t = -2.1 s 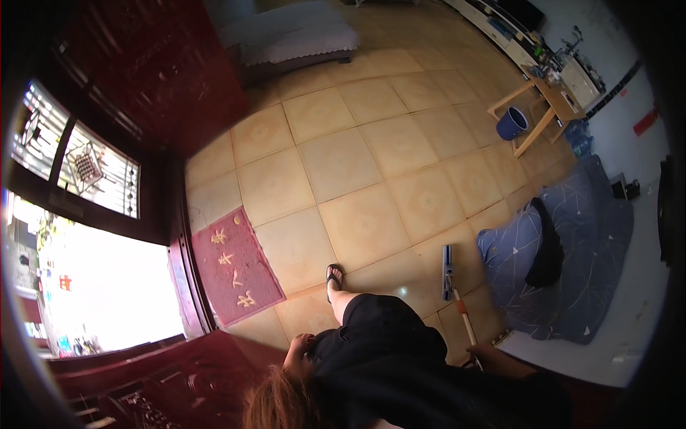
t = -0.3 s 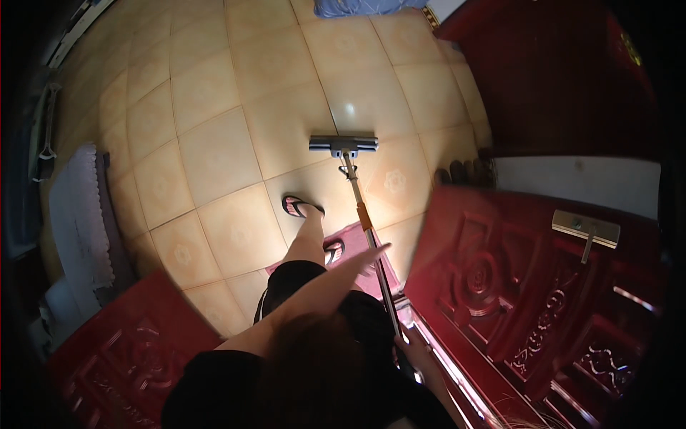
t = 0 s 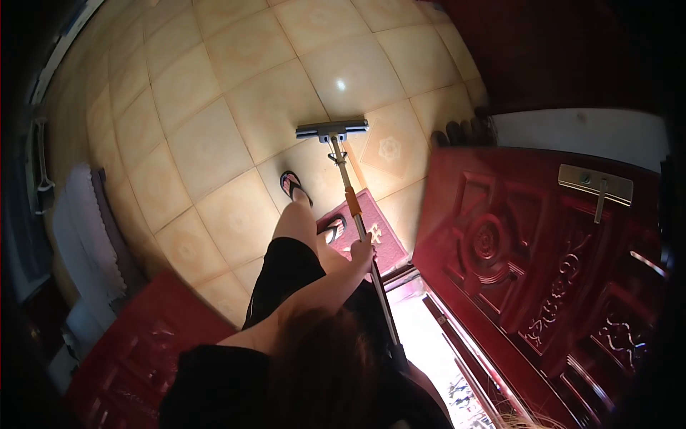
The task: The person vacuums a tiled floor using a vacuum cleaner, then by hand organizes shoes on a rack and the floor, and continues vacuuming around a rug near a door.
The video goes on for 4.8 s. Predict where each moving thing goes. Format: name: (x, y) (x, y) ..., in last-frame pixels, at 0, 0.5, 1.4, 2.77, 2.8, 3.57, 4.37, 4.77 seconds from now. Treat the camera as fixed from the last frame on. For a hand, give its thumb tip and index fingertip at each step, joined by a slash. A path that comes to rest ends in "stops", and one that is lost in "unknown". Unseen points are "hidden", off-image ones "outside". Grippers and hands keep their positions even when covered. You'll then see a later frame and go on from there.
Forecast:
sponge mop with orange and grey handle: (353, 203) (346, 174) (346, 92) (413, 17) (412, 15) (381, 139) (442, 54) (413, 107)
left hand: (370, 232)/(370, 243) (356, 212)/(354, 224) (332, 106)/(326, 114) (390, 32)/(386, 36) (390, 28)/(386, 32) (365, 173)/(357, 185) (419, 64)/(413, 67) (388, 126)/(379, 133)
right hand: (399, 372)/(398, 352) (371, 361)/(371, 347) (309, 213)/(305, 203) (396, 62)/(387, 64) (396, 58)/(386, 60) (361, 295)/(347, 290) (420, 92)/(407, 87) (382, 195)/(368, 186)

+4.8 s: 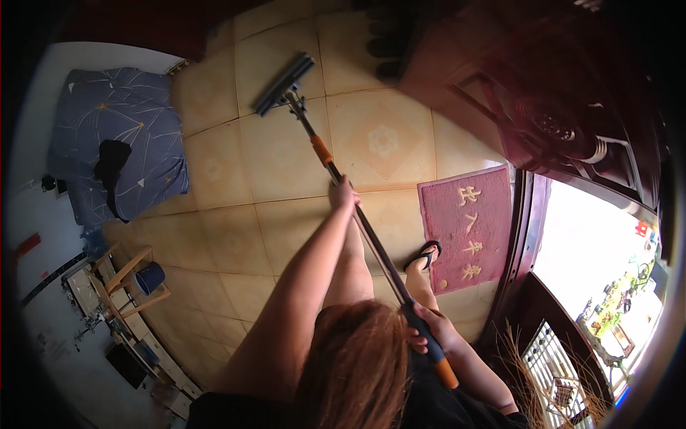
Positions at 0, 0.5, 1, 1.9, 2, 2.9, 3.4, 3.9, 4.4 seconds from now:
sponge mop with orange and grey handle: (323, 152) (378, 214) (297, 97) (392, 258) (362, 255) (172, 160) (151, 112) (145, 109) (167, 116)
black garment: (111, 165) (111, 165) (111, 165) (111, 165) (111, 165) (111, 165) (111, 165) (115, 169) (113, 226)
left hand: (345, 172)/(351, 188) (393, 240)/(396, 258) (310, 121)/(313, 136) (436, 232)/(457, 241) (405, 235)/(422, 240) (207, 269)/(218, 266) (136, 173)/(134, 172) (142, 156)/(141, 162) (133, 254)/(141, 248)
right hand: (420, 307)/(402, 315) (456, 385)/(445, 375) (373, 244)/(362, 246) (547, 340)/(527, 338) (560, 330)/(534, 334) (105, 30)/(120, 16) (123, 25)/(136, 17) (123, 35)/(129, 31) (123, 53)/(130, 48)

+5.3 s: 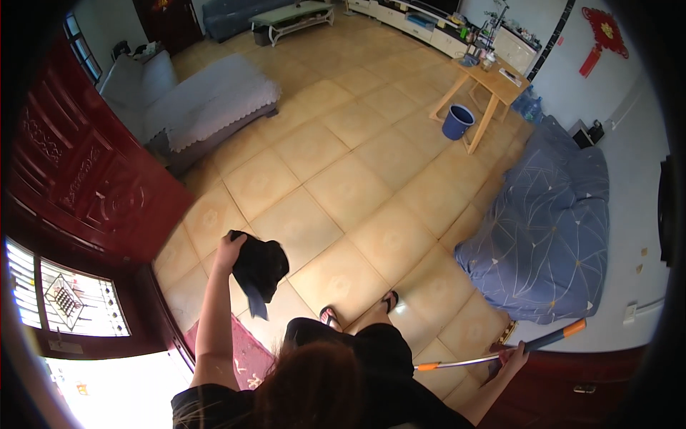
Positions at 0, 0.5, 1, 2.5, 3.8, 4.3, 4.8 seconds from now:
sponge mop with orange and grey handle: (429, 367) (427, 353) (434, 322) (475, 161) (488, 143) (486, 149) (472, 147)
black garment: (260, 268) (252, 270) (302, 166) (442, 72) (453, 83) (442, 67) (393, 71)
green striped cloth: (468, 61) (468, 61) (468, 61) (468, 61) (459, 69) (426, 55) (367, 72)
left hand: (243, 236)/(242, 235) (213, 246)/(212, 235) (262, 137)/(268, 122) (455, 44)/(451, 50) (456, 72)/(452, 69) (424, 60)/(417, 58) (374, 80)/(365, 81)
right hand: (522, 341)/(519, 345) (514, 323)/(510, 324) (497, 286)/(495, 291) (481, 156)/(482, 159) (492, 144)/(494, 145) (490, 145)/(492, 147) (479, 124)/(480, 127)

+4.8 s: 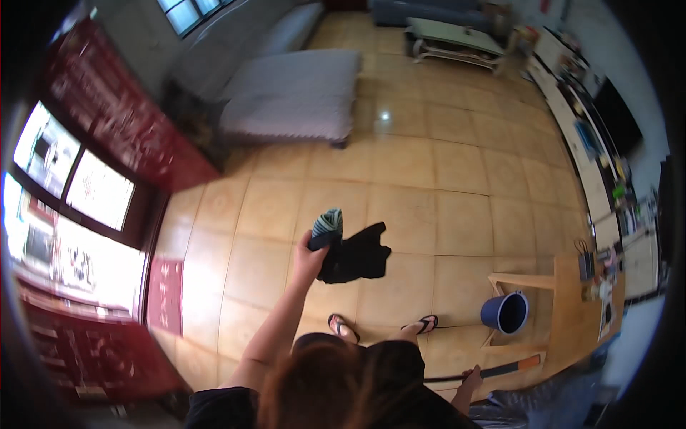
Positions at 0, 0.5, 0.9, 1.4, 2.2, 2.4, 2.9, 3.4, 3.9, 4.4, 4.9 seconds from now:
sponge mop with orange and grey handle: (431, 380) (404, 322) (363, 279) (292, 228) (166, 233) (148, 231) (116, 242) (92, 245) (85, 241) (83, 241) (80, 247)
black garment: (354, 255) (215, 303) (186, 321) (157, 322) (103, 312) (92, 301) (78, 285) (71, 265) (66, 237) (76, 202) (69, 206)
green striped cloth: (327, 224) (185, 282) (149, 311) (124, 345) (91, 317) (80, 309) (70, 286) (65, 255) (60, 225) (66, 183) (62, 201)
left hand: (327, 243)/(319, 233) (192, 293)/(188, 289) (154, 311)/(152, 311) (124, 338)/(123, 340) (89, 313)/(89, 315) (79, 305)/(78, 306) (70, 285)/(70, 286) (66, 258)/(67, 258) (62, 229)/(63, 229) (71, 184)/(73, 183) (65, 204)/(67, 202)
right hand: (476, 365)/(471, 371) (440, 281)/(442, 288) (380, 239)/(382, 243) (286, 218)/(289, 220) (163, 232)/(165, 232) (146, 232)/(147, 232) (115, 241)/(116, 241) (92, 245)/(93, 244) (85, 240)/(86, 239) (82, 244)/(80, 244) (79, 253)/(78, 254)

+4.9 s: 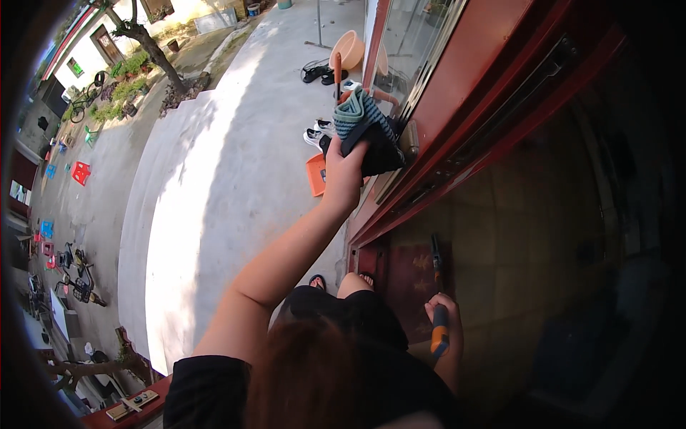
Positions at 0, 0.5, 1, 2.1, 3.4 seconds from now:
sponge mop with orange and grey handle: (439, 284) (426, 302) (426, 303) (426, 300) (493, 285)
black garment: (377, 152) (364, 174) (372, 181) stops
green striped cloth: (358, 114) (351, 143) (349, 105) (384, 125) hidden
left hand: (364, 138)/(362, 128) (353, 173)/(351, 155) (347, 113)/(346, 108) (379, 130)/(378, 125) (429, 289)/(425, 296)
right hand: (428, 303)/(434, 307) (408, 317)/(415, 319) (407, 318)/(416, 320) (403, 319)/(412, 324) (503, 340)/(502, 334)

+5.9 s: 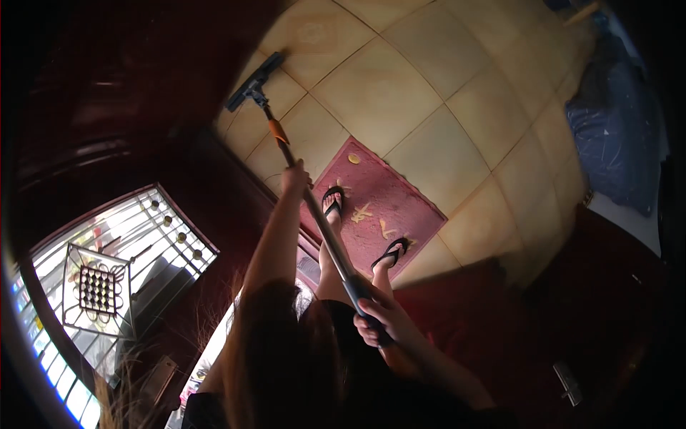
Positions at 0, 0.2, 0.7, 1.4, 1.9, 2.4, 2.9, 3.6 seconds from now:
sponge mop with orange and grey handle: (279, 133) (303, 137) (398, 202) (418, 131) (432, 200) (491, 59) (467, 169) (500, 129)
left hand: (309, 162)/(311, 175) (317, 161)/(319, 175) (399, 246)/(392, 255) (384, 157)/(374, 165) (412, 245)/(404, 243) (452, 71)/(448, 77) (437, 201)/(429, 209) (463, 157)/(452, 159)
right hand: (373, 307)/(370, 309) (385, 309)/(379, 301) (407, 399)/(402, 379) (433, 306)/(420, 283) (417, 372)/(410, 352) (489, 172)/(473, 161) (437, 344)/(428, 323) (486, 278)/(472, 261)

